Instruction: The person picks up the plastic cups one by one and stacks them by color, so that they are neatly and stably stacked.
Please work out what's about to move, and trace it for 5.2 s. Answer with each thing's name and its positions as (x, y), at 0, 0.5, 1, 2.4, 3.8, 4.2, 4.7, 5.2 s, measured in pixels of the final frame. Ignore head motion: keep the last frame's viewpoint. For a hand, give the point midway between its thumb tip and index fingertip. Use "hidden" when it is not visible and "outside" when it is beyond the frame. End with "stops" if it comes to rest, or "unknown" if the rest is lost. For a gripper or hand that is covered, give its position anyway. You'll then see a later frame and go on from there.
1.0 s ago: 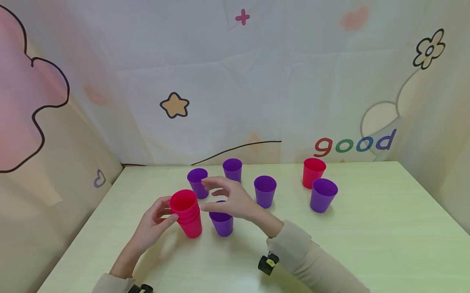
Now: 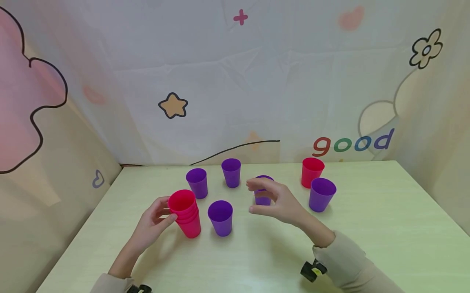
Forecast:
right hand: (250, 192) (268, 196) (287, 196) (317, 182) (318, 161) (316, 160) (311, 159) (310, 162)

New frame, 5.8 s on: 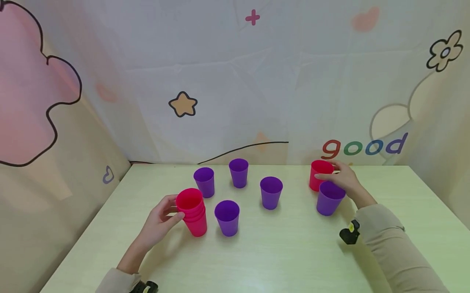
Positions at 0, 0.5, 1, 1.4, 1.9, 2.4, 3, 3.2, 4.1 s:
red plastic cup: (320, 176) (322, 172) (322, 166) (323, 161) (322, 156) (313, 158) (299, 159) (292, 159) (269, 161)
right hand: (318, 166) (320, 163) (320, 158) (320, 152) (321, 146) (311, 147) (298, 149) (291, 150) (268, 153)

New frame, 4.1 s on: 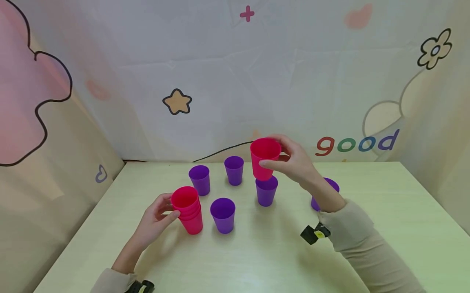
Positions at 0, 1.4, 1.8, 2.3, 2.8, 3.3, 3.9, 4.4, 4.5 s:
red plastic cup: (264, 159) (221, 171) (210, 175) (194, 176) (182, 178) (181, 184) (182, 192) (184, 196) (184, 197)
right hand: (263, 150) (222, 163) (211, 167) (196, 168) (185, 169) (183, 175) (185, 183) (187, 187) (187, 189)

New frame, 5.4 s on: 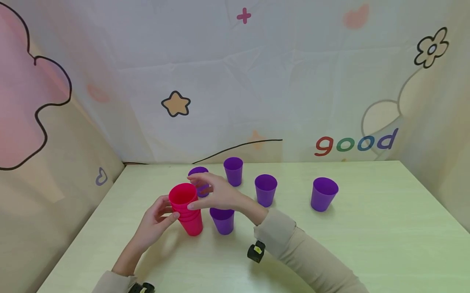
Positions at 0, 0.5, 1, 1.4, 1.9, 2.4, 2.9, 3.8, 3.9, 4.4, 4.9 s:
left hand: (185, 201) (186, 201) (185, 201) (186, 201) (185, 201) (179, 200) (174, 207) (228, 197) (235, 195) (257, 180) (268, 178)
right hand: (194, 188) (204, 192) (219, 197) (237, 197) (261, 201) (287, 200) (313, 194) (331, 183) (331, 182) (327, 181) (325, 183)

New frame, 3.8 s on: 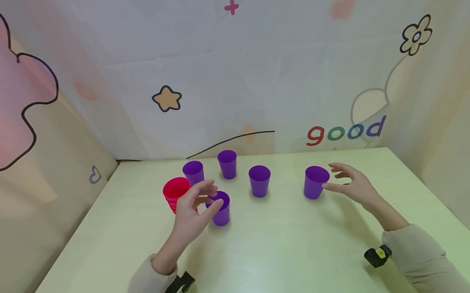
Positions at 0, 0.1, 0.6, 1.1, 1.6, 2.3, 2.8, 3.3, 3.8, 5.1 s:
purple plastic cup: (259, 181) (259, 181) (259, 181) (259, 181) (259, 179) (261, 181) (270, 177) (281, 171) (295, 163) (312, 161)
left hand: (222, 189) (228, 187) (250, 172) (262, 169) (261, 168) (263, 172) (272, 169) (282, 162) (295, 156) (311, 152)

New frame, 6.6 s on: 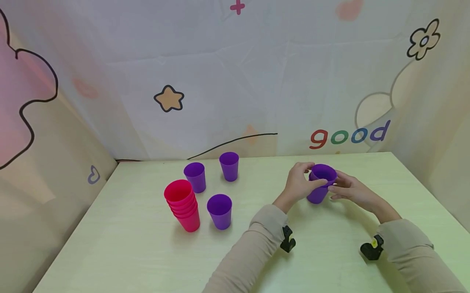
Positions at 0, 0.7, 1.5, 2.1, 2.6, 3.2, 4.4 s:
left hand: (318, 170) (313, 172) (305, 186) (280, 197) (264, 202) (236, 206) (231, 200)

